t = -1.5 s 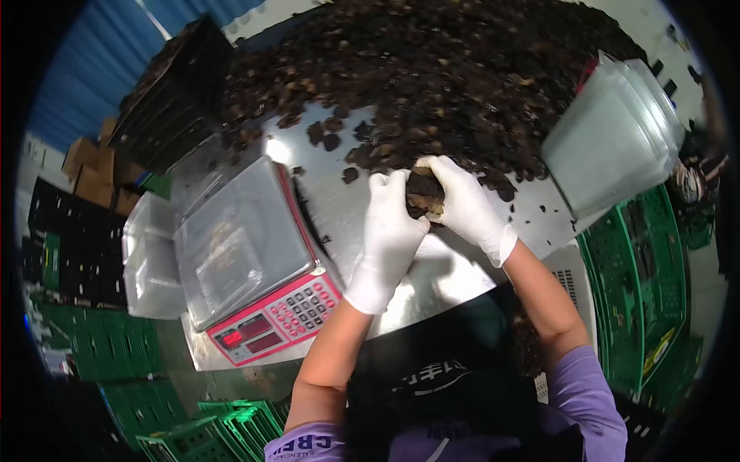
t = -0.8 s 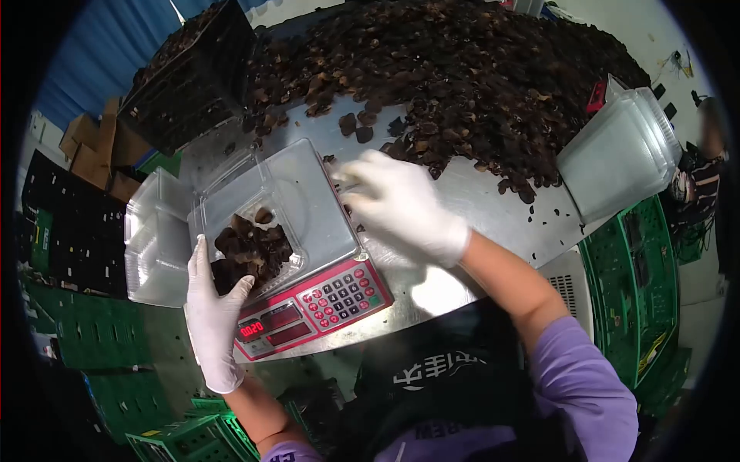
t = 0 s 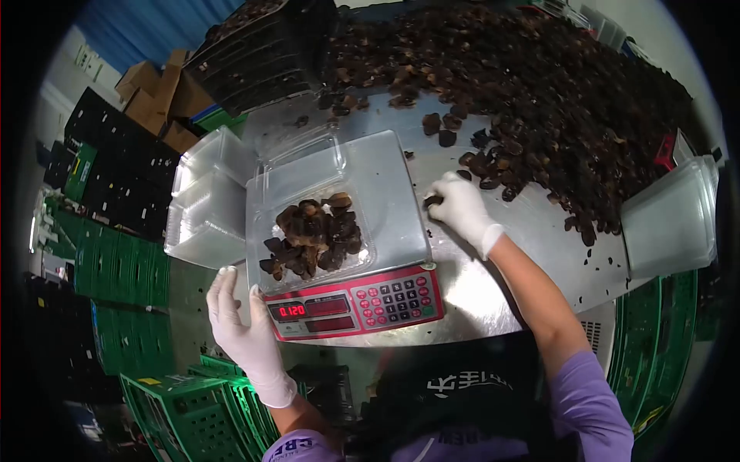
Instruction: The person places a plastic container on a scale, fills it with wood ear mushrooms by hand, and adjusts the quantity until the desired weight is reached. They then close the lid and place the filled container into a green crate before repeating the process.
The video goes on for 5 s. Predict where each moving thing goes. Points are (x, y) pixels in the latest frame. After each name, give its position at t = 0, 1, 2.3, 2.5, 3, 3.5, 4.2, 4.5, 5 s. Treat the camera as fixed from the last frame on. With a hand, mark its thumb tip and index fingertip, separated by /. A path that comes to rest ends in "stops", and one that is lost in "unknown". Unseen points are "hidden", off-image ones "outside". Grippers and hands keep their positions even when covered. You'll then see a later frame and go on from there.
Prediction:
left hand: (253, 291)/(231, 268) (504, 265)/(469, 235) (525, 289)/(503, 244) (523, 293)/(504, 244) (525, 296)/(504, 243) (529, 293)/(500, 242) (518, 313)/(502, 266) (510, 313)/(498, 271) (509, 278)/(511, 258)
right hand: (433, 206)/(429, 197) (583, 250)/(578, 239) (595, 209)/(614, 185) (568, 208)/(585, 186) (580, 191)/(580, 174) (580, 153)/(579, 149) (540, 288)/(549, 262) (548, 246)/(549, 231) (586, 324)/(595, 305)

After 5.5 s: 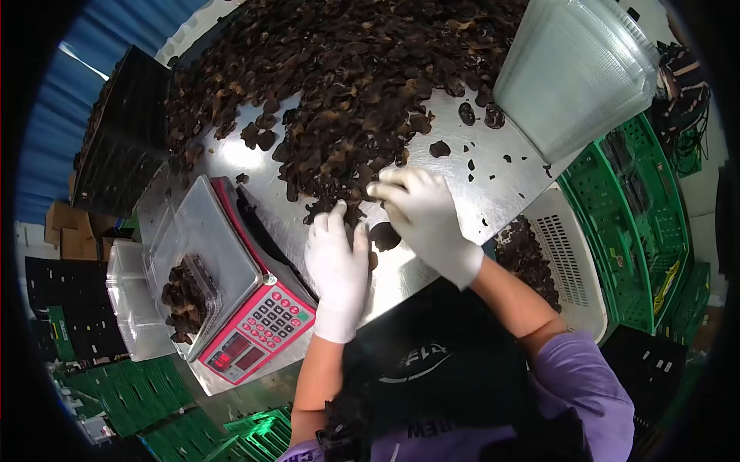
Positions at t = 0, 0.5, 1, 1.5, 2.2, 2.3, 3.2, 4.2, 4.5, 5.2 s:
left hand: (360, 228)/(343, 209) (365, 242)/(357, 244) (326, 193)/(316, 190) (339, 258)/(333, 256) (346, 222)/(340, 228) (352, 242)/(348, 244) (324, 200)/(314, 197) (328, 225)/(323, 211) (355, 213)/(345, 204) (346, 238)/(342, 228)
right hand: (390, 205)/(376, 192) (438, 194)/(433, 185) (393, 196)/(383, 185) (346, 199)/(348, 194) (418, 207)/(415, 199) (371, 183)/(370, 179) (481, 197)/(482, 195) (516, 229)/(515, 211) (434, 207)/(430, 196) (552, 248)/(554, 235)

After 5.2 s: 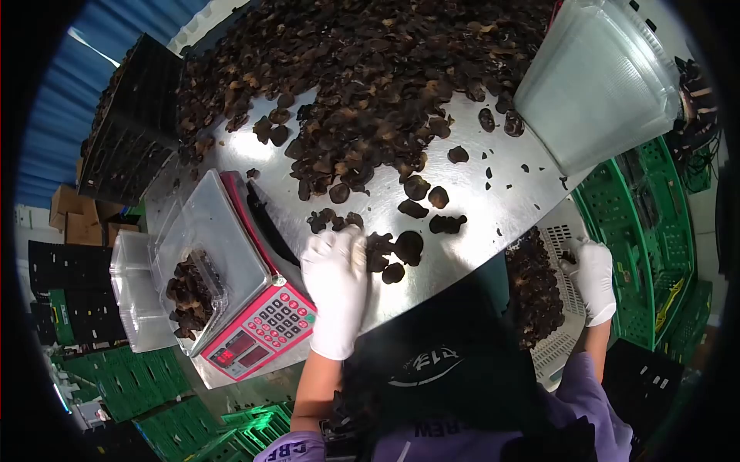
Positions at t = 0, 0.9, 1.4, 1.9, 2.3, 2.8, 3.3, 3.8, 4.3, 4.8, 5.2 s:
clear plastic clamshell container: (192, 288) (192, 288) (192, 288) (192, 288) (192, 288) (192, 288) (192, 288) (192, 288) (187, 285) (187, 298) (188, 314)
handful of wood ear mushrooms: (388, 248) (381, 245) (390, 244) (418, 222) (277, 253) (182, 297) (184, 299) (184, 299) (184, 299) (187, 294) (188, 310)
left hand: (360, 242)/(355, 232) (368, 273)/(334, 234) (387, 284)/(347, 201) (408, 235)/(399, 208) (280, 287)/(236, 248) (203, 328)/(149, 296) (153, 347)/(132, 336) (142, 327)/(126, 319) (140, 267)/(151, 263) (189, 340)/(186, 334) (201, 365)/(190, 340)
right hand: (563, 261)/(566, 249) (420, 197)/(421, 171) (418, 265)/(417, 208) (420, 238)/(411, 208) (279, 273)/(248, 241) (197, 313)/(164, 278) (261, 261)/(230, 248) (377, 250)/(353, 237) (285, 312)/(266, 282) (208, 298)/(218, 290) (220, 313)/(214, 303)

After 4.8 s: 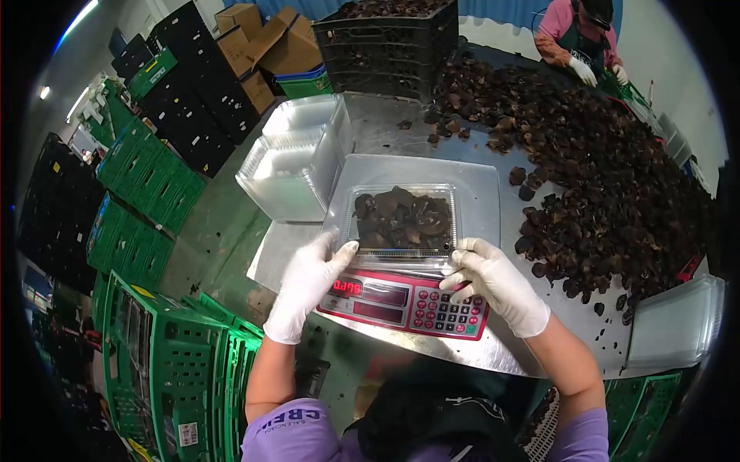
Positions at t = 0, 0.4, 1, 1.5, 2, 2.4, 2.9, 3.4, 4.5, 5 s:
clear plastic clamshell container: (401, 223) (399, 236) (278, 280) (140, 359) (132, 342) (134, 333) (135, 325) hidden hidden hidden
clear plastic clamshell container: hidden hidden hidden hidden hidden hidden (277, 178) (301, 163) (594, 281) (497, 203)
handful of wood ear mushrooms: (401, 219) (402, 234) (291, 270) (141, 359) hidden hidden hidden hidden hidden hidden
left hand: (350, 247)/(336, 235) (346, 280)/(349, 248) (234, 347)/(210, 304) (127, 390)/(130, 393) (143, 354)/(136, 347) (149, 353)/(136, 338) (148, 343)/(140, 330) (286, 185)/(290, 172) (568, 324)/(579, 302) (471, 266)/(492, 253)
right hand: (456, 252)/(448, 250) (457, 272)/(458, 260) (371, 302)/(368, 269) (392, 312)/(377, 305) (426, 322)/(412, 318) (450, 326)/(439, 322) (477, 321)/(467, 317) (498, 349)/(492, 340) (567, 294)/(575, 281) (570, 322)/(602, 296)

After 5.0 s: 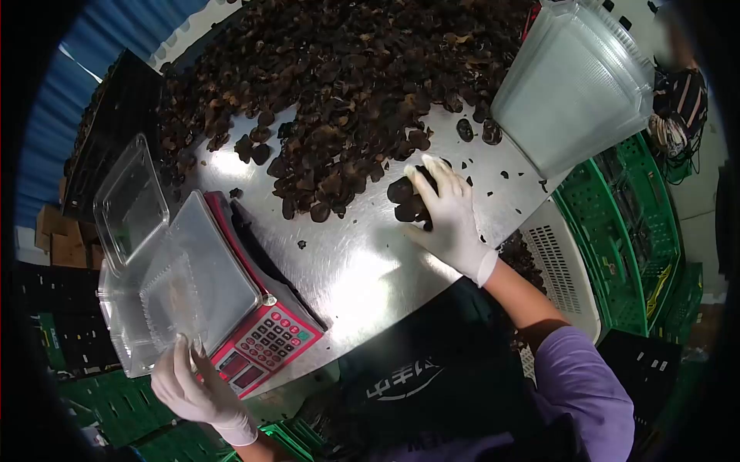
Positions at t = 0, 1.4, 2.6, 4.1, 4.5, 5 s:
clear plastic clamshell container: (160, 277) (189, 295) stops
left hand: (191, 346)/(176, 337) (348, 218)/(348, 192) (317, 230)/(311, 224) (426, 269)/(433, 252) (350, 244)/(338, 226) (350, 240)/(340, 224)
right hand: (404, 223)/(410, 168) (412, 200)/(407, 166) (381, 234)/(375, 218) (431, 227)/(423, 202) (408, 177)/(406, 170) (396, 198)/(392, 185)

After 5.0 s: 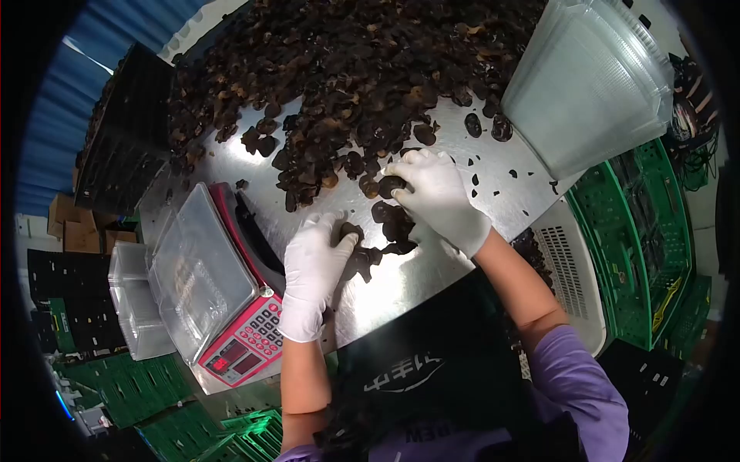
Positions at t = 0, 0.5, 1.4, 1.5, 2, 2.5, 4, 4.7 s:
handful of wood ear mushrooms: (379, 238) (379, 238) (379, 238) (379, 238) (379, 238) (383, 244) (371, 226) (191, 313)
left hand: (348, 236)/(340, 219) (356, 179)/(341, 174) (358, 229)/(355, 211) (356, 240)/(356, 212) (360, 288)/(319, 245) (407, 296)/(332, 245) (369, 247)/(352, 213) (192, 341)/(150, 306)
right hand: (397, 194)/(393, 181) (423, 162)/(424, 146) (424, 174)/(424, 166) (414, 193)/(414, 189) (450, 169)/(451, 161) (437, 188)/(434, 169) (378, 245)/(359, 199) (240, 271)/(230, 256)

